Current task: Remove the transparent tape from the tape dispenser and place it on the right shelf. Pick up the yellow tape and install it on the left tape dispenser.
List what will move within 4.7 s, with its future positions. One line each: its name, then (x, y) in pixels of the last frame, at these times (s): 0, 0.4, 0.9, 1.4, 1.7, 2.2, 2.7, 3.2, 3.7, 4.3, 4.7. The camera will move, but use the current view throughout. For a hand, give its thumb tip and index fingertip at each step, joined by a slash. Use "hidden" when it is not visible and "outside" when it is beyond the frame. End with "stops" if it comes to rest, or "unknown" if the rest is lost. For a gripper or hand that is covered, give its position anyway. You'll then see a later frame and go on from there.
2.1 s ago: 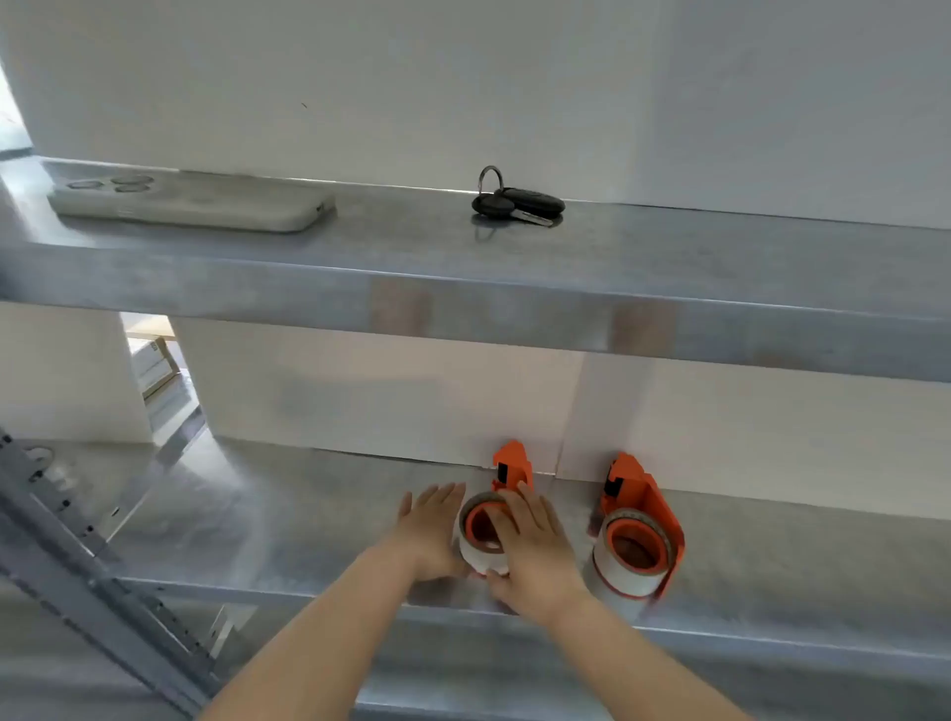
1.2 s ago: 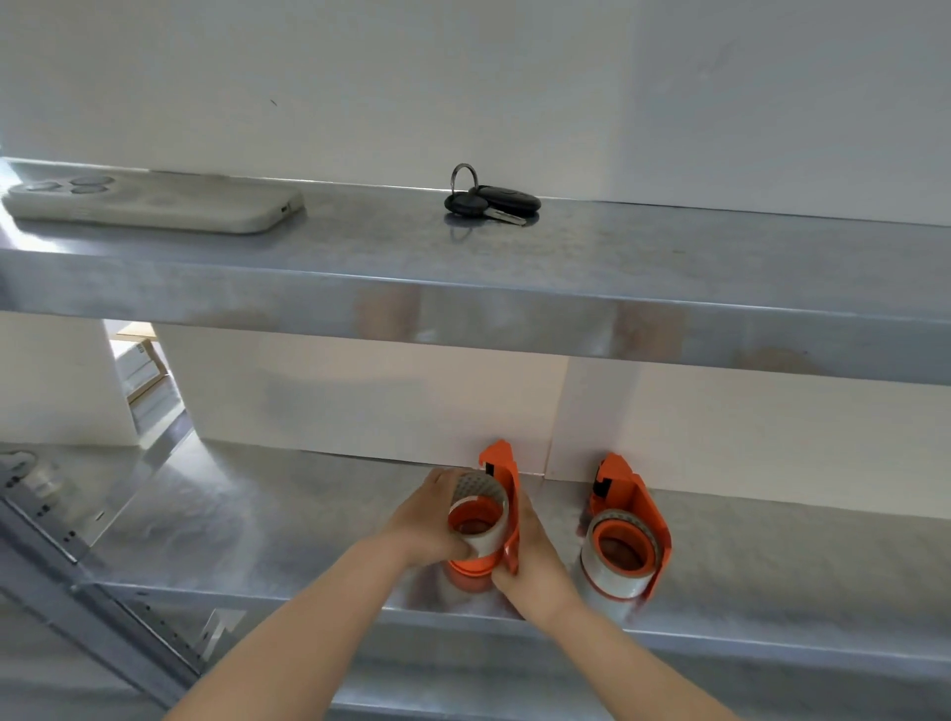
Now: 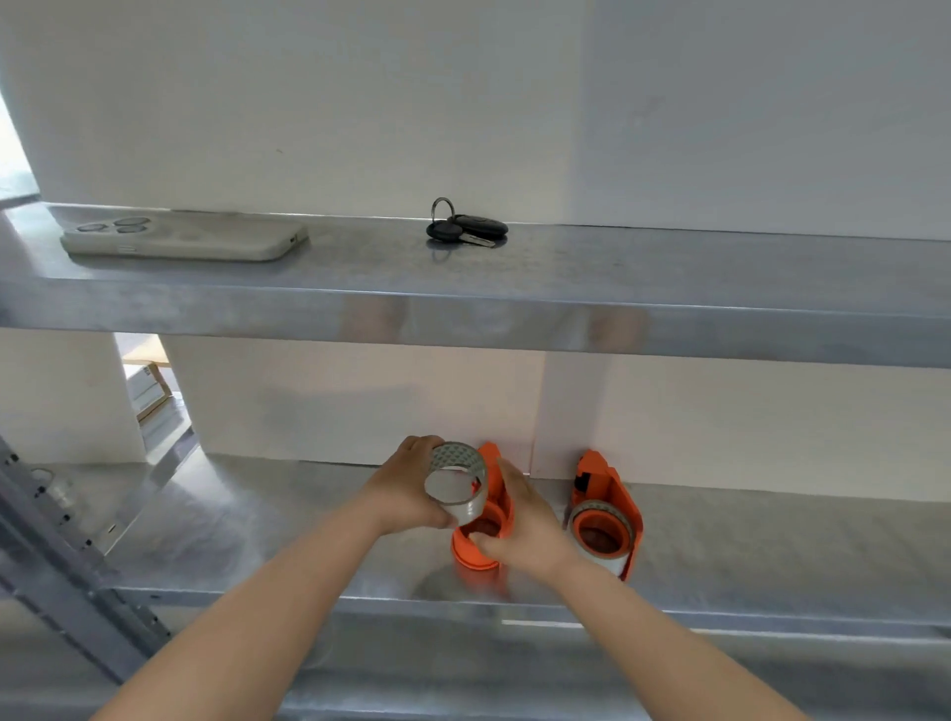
thin transparent tape roll: (456, 479) (627, 497) outside outside outside outside outside outside stops
left hand: (459, 523)/(445, 441) (626, 553)/(610, 449) outside outside outside outside outside/(940, 504) outside outside outside outside
right hand: (464, 531)/(488, 451) (619, 547)/(634, 478) outside outside outside outside outside outside outside outside outside

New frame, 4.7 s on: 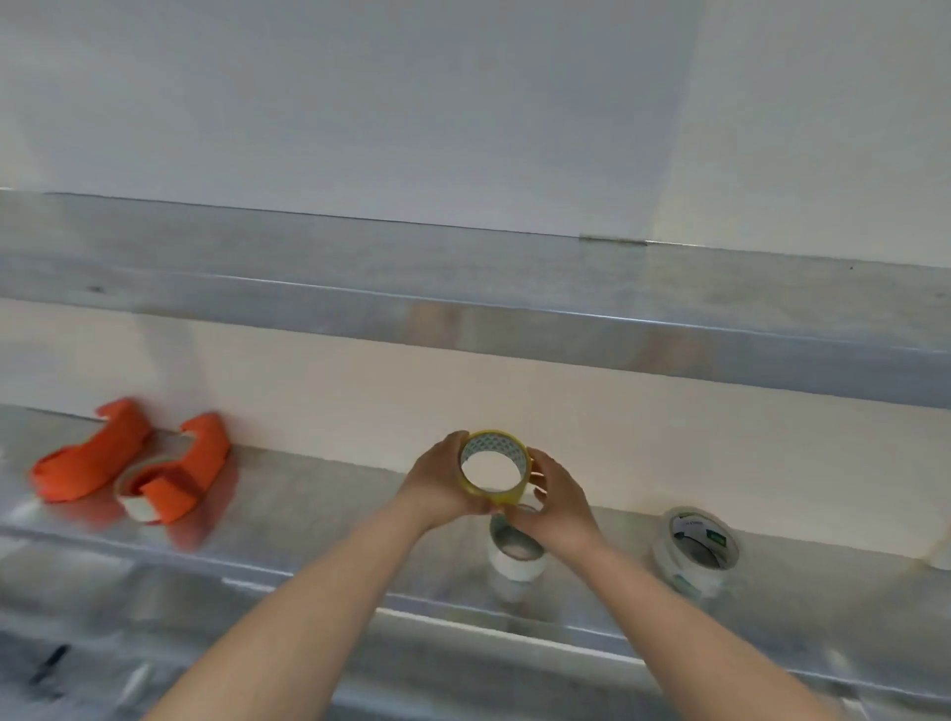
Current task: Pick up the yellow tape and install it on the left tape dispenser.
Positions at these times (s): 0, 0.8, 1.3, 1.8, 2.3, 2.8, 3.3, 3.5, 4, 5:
orange tape dispenser: (92, 453) (92, 453) (92, 453) (92, 453) (86, 456) (94, 463) (82, 465) (83, 468) (78, 457) outside
yellow tape roll: (493, 467) outside outside outside (10, 445) (49, 464) (47, 492) (55, 497) (36, 484) outside
left hand: (506, 504)/(482, 444) outside outside outside outside outside/(39, 439) outside/(45, 464) outside/(61, 455) (15, 463)/(32, 463) outside
right hand: (497, 509)/(513, 455) outside outside outside (13, 462)/(48, 439) (35, 478)/(64, 457) (34, 483)/(54, 457) (29, 481)/(56, 456) (51, 489)/(38, 467) outside

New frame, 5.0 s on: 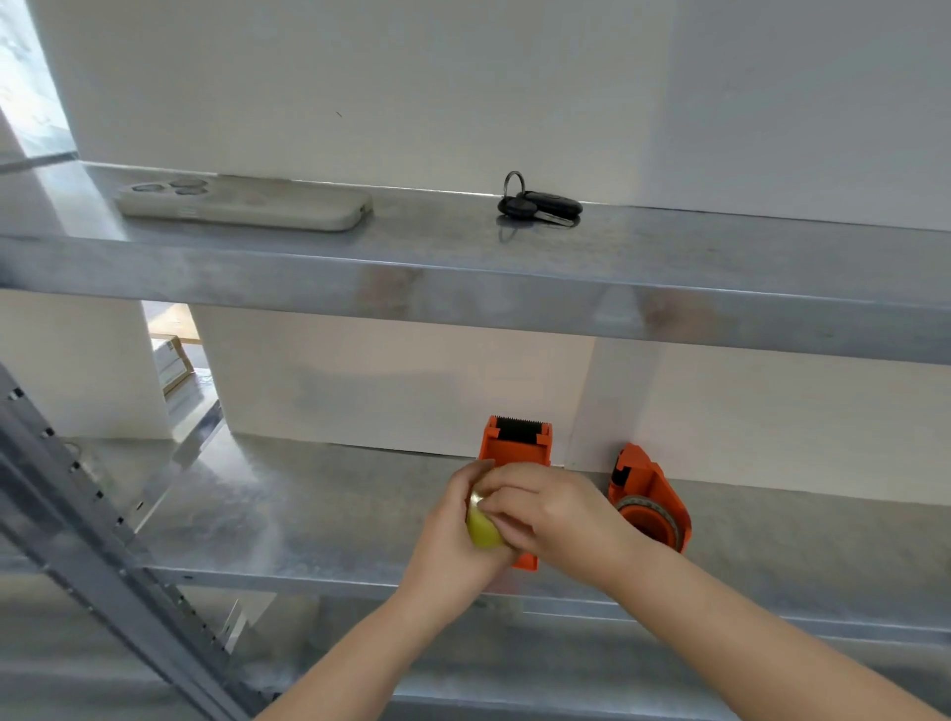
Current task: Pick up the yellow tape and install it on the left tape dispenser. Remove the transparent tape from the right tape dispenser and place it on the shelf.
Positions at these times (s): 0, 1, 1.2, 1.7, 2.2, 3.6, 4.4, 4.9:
orange tape dispenser: (516, 453) (507, 493) (502, 497) (496, 508) (482, 500) (493, 503) stops
yellow tape roll: (483, 520) (465, 542) (458, 540) (446, 555) (448, 536) (477, 524) stops
left hand: (524, 533)/(500, 458) (487, 593)/(470, 497) (480, 590)/(461, 494) (485, 607)/(452, 513) (463, 554)/(425, 495) (557, 464)/(494, 400) outside/(855, 438) (902, 565)/(794, 465)
right hand: (487, 515)/(481, 514) (551, 379)/(550, 395) (555, 372)/(554, 388) (515, 448)/(500, 445) (518, 458)/(478, 467) (548, 447)/(581, 415) outside outside

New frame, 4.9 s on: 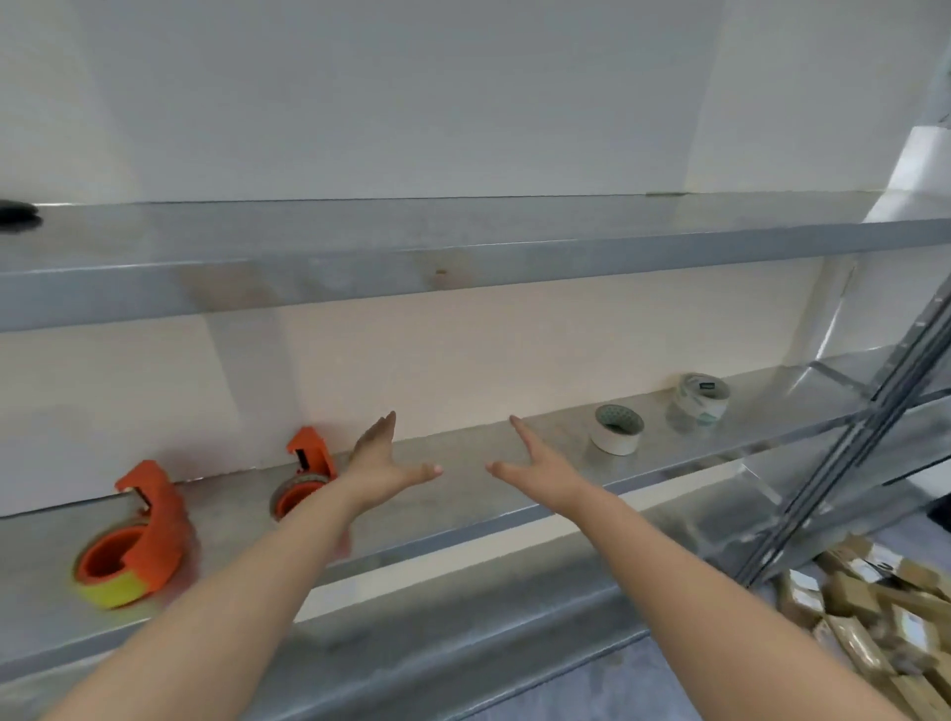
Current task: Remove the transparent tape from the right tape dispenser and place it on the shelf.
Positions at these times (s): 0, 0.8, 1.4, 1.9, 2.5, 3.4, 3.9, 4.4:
thin transparent tape roll: (300, 501) (300, 511) (283, 496) (311, 430) (571, 407) (674, 406) (654, 411) (652, 406)
left hand: (443, 466)/(390, 410) (305, 544)/(291, 482) (282, 525)/(279, 461) (317, 461)/(295, 394) (590, 431)/(564, 397) (690, 420)/(685, 404) (680, 420)/(644, 396) (707, 390)/(662, 351)
right hand: (485, 461)/(509, 413) (312, 498)/(309, 464) (318, 492)/(315, 455) (303, 471)/(330, 402) (559, 431)/(578, 390) (676, 425)/(676, 397) (661, 430)/(656, 399) (705, 391)/(701, 347)

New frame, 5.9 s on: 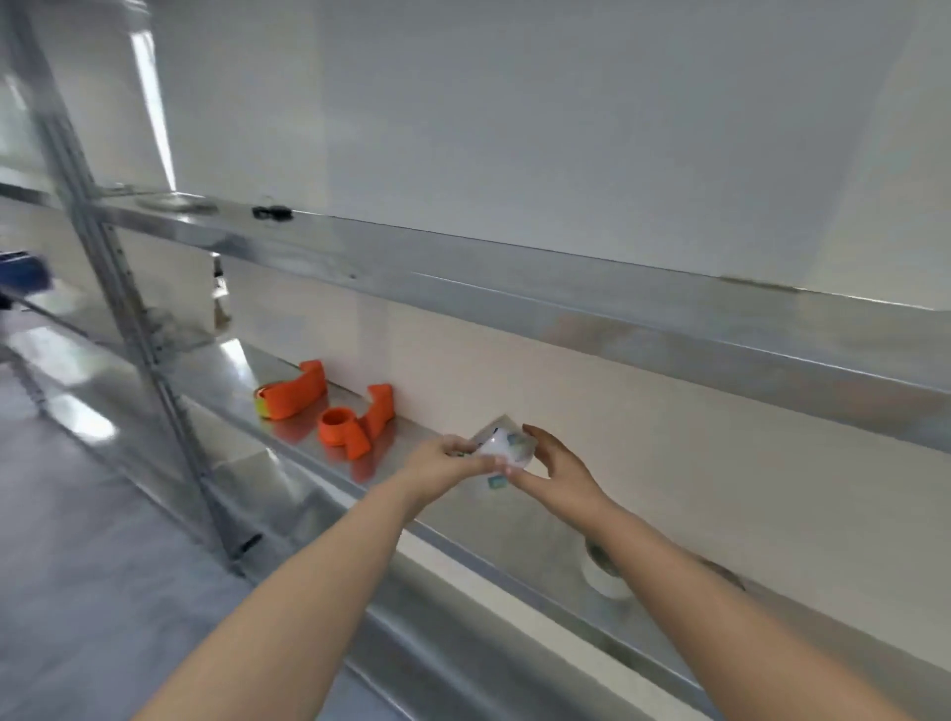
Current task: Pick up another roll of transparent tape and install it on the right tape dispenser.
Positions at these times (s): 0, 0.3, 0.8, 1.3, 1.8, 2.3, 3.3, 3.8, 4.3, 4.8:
orange tape dispenser: (357, 424) (357, 424) (357, 424) (357, 424) (349, 424) (356, 390) (344, 380) (320, 366) (320, 343) (319, 347)
thick clear tape roll with label: (502, 447) (353, 457) (277, 408) (302, 392) (305, 388) (319, 379) (314, 377) (312, 368) (312, 362) (306, 370)
left hand: (511, 465)/(488, 463) (344, 451)/(344, 472) (254, 398)/(251, 414) (288, 394)/(282, 399) (296, 377)/(280, 381) (296, 363)/(299, 372) (293, 355)/(315, 372) (303, 360)/(316, 360) (300, 368)/(307, 347) (283, 379)/(297, 352)
right hand: (498, 469)/(520, 428) (331, 496)/(356, 430) (230, 429)/(287, 381) (272, 399)/(320, 353) (324, 414)/(370, 410) (337, 401)/(339, 400) (332, 397)/(331, 385) (349, 379)/(364, 380) (310, 342)/(298, 334) (327, 327)/(315, 328)

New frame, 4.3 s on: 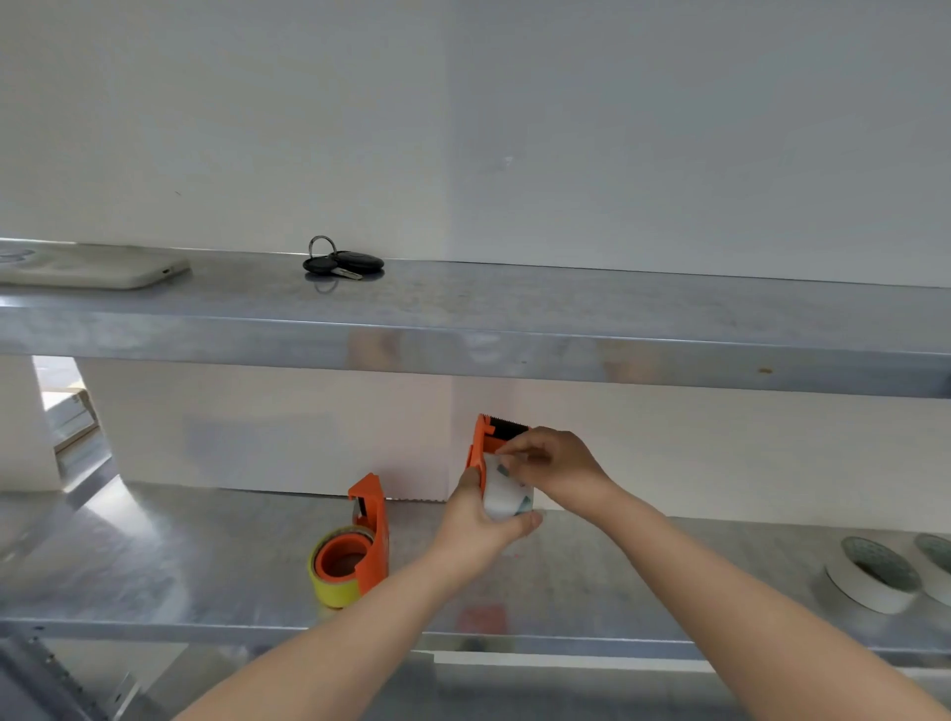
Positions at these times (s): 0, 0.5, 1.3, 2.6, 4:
orange tape dispenser: (490, 453) (510, 463) (533, 498) (508, 517) (493, 536)
thick clear tape roll with label: (505, 488) (512, 505) (513, 541) (497, 551) (481, 564)
left hand: (538, 509)/(508, 470) (544, 540)/(514, 485) (535, 603)/(529, 535) (463, 549)/(479, 571) (459, 542)/(438, 543)
right hand: (504, 460)/(496, 456) (527, 430)/(530, 440) (559, 437)/(555, 442) (522, 496)/(497, 499) (508, 510)/(525, 499)

